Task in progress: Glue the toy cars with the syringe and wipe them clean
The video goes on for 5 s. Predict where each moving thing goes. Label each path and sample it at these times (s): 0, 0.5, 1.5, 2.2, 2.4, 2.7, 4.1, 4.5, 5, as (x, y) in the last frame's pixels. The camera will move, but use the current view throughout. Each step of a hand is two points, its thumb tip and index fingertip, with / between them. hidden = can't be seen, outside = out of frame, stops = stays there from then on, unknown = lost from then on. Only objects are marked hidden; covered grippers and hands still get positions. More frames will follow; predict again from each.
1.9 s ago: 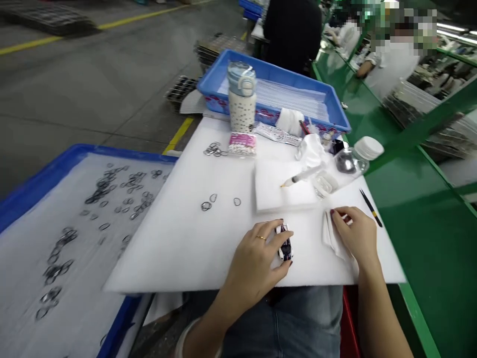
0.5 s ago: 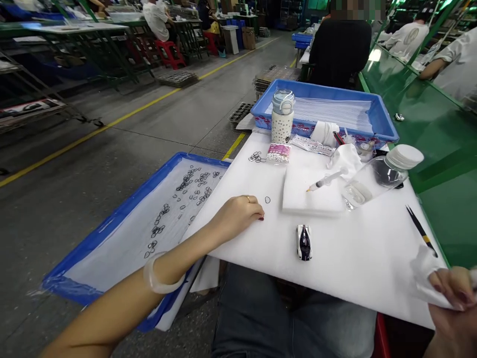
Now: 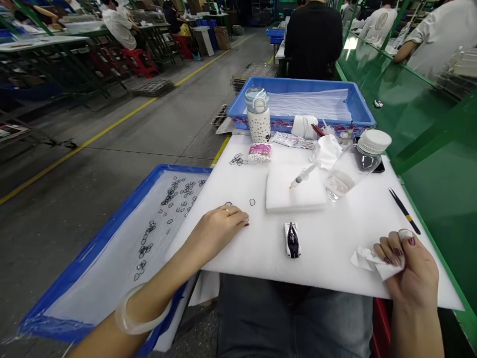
black and white toy car: (292, 240) (292, 240) (292, 240) (293, 237) (294, 238) (293, 241) (296, 240) (294, 237) (405, 246)
white wiping tissue: (375, 263) (372, 267) (294, 247) (313, 245) (310, 244) (308, 243) (343, 232) (355, 232) (355, 232)
left hand: (248, 220)/(250, 223) (282, 239)/(286, 237) (281, 242)/(281, 237) (294, 249)/(300, 243) (293, 247)/(294, 237) (286, 244)/(291, 232) (285, 239)/(297, 232) (286, 238)/(297, 231) (285, 247)/(295, 229)
right hand: (403, 236)/(405, 251) (400, 233)/(391, 246) (286, 253)/(283, 251) (307, 243)/(305, 243) (304, 243)/(302, 244) (302, 243)/(301, 244) (335, 242)/(333, 223) (301, 249)/(303, 243) (401, 261)/(412, 236)

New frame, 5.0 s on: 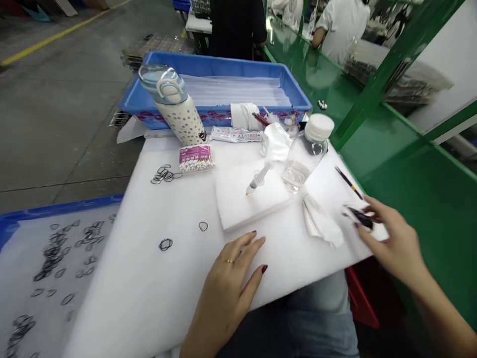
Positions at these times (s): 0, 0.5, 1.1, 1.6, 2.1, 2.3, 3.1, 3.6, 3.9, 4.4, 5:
black and white toy car: (359, 217) (452, 249) hidden hidden hidden hidden hidden hidden hidden hidden hidden
clear bottle with white cap: (306, 154) (306, 154) (306, 154) (306, 154) (306, 154) (306, 154) (284, 147) stops
white foam block: (251, 195) (251, 195) (243, 185) (240, 184) (241, 185) (240, 187) stops
right hand: (357, 228)/(360, 204) (372, 200)/(373, 190) (281, 203)/(291, 208) (276, 199)/(282, 199) (277, 202)/(286, 207) (280, 198)/(295, 204) (285, 182)/(289, 177) (313, 146)/(316, 139) (323, 156)/(327, 150) (321, 152)/(316, 155) (319, 147)/(313, 136)

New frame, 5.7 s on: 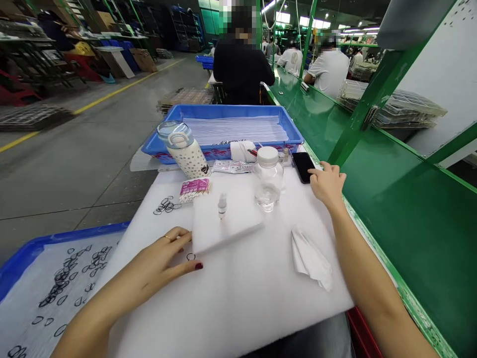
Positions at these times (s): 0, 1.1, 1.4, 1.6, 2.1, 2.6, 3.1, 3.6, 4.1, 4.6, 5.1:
right hand: (317, 174)/(310, 173) (313, 192)/(308, 199) (314, 192)/(309, 198) (322, 182)/(315, 180) (318, 171)/(314, 165) (305, 164)/(308, 161) (306, 170)/(310, 159) (313, 173)/(315, 160) (320, 175)/(313, 166) (323, 173)/(316, 164) (313, 173)/(306, 166)

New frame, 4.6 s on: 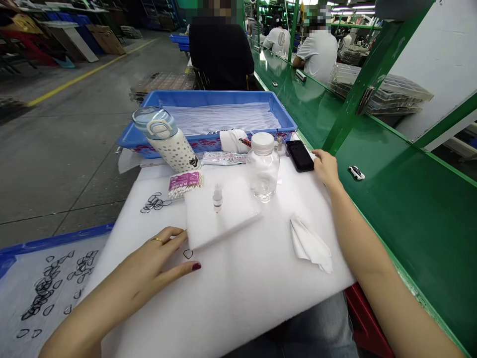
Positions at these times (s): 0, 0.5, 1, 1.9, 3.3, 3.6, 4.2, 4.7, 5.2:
black and white toy car: (356, 173) (356, 173) (356, 173) (356, 173) (356, 173) (356, 173) (373, 199) (383, 214) (208, 313)
left hand: (203, 256)/(199, 244) (202, 256)/(198, 244) (202, 256)/(200, 241) (200, 256)/(199, 240) (201, 255)/(197, 243) (201, 255)/(198, 244) (193, 262)/(193, 240) (216, 286)/(204, 289) (227, 313)/(207, 294)
right hand: (318, 160)/(311, 152) (308, 161)/(301, 154) (309, 160)/(304, 152) (299, 145)/(292, 138) (301, 158)/(307, 148) (301, 157)/(305, 149) (343, 166)/(337, 165) (383, 208)/(387, 195) (251, 277)/(229, 279)

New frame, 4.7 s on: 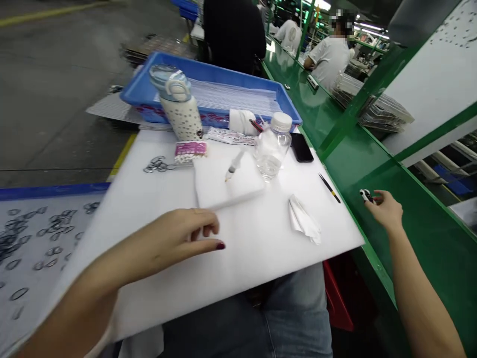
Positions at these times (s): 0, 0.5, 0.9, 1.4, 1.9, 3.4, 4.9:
black and white toy car: (367, 197) (235, 244) (240, 237) (244, 241) (249, 242) (244, 225) (246, 228)
white wiping tissue: (304, 219) (304, 219) (301, 220) (283, 188) (280, 182) stops
glue syringe: (234, 166) (234, 166) (234, 166) (234, 166) (230, 182) (280, 196) (284, 195)
left hand: (225, 239)/(210, 244) (230, 264)/(213, 248) (229, 269)/(224, 258) (239, 264)/(258, 227) (242, 257)/(256, 223) (256, 231)/(252, 227) (257, 234)/(250, 227)
right hand: (364, 201)/(368, 192) (253, 239)/(233, 238) (287, 209)/(281, 204) (293, 190)/(283, 188) (231, 187)/(229, 179) (277, 178)/(280, 213) (277, 170)/(278, 214)

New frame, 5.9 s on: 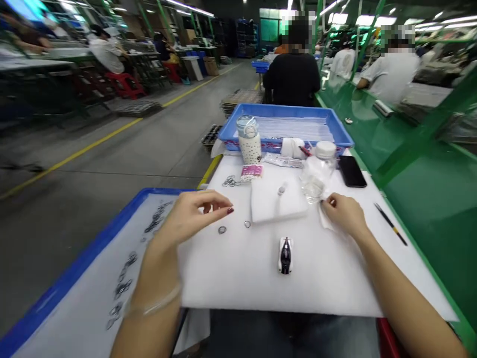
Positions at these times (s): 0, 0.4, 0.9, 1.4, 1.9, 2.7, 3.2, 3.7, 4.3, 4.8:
white wiping tissue: (329, 216) (329, 220) (331, 224) (341, 230) (354, 187) (359, 183) (370, 193) (383, 182) (398, 190) (401, 202)
clear bottle with white cap: (318, 172) (318, 172) (318, 172) (318, 172) (318, 172) (318, 172) (318, 172) (318, 172) (381, 167) (416, 173)
small black rubber band: (247, 224) (248, 224) (250, 224) hidden hidden hidden hidden hidden (239, 279) (243, 278)
left hand: (231, 210)/(229, 212) (250, 224)/(250, 226) (250, 224)/(247, 228) (241, 208)/(240, 214) (237, 204)/(239, 206) (239, 223)/(242, 230) (238, 224)/(239, 231) (235, 208)/(236, 215) (238, 271)/(242, 262) (239, 274)/(242, 272)
right hand: (323, 204)/(328, 208) (326, 203)/(332, 213) (323, 207)/(334, 216) (340, 189)/(342, 205) (348, 189)/(347, 184) (354, 185)/(350, 181) (365, 184)/(366, 183) (386, 154)/(384, 163) (418, 162)/(405, 165) (420, 181)/(409, 182)

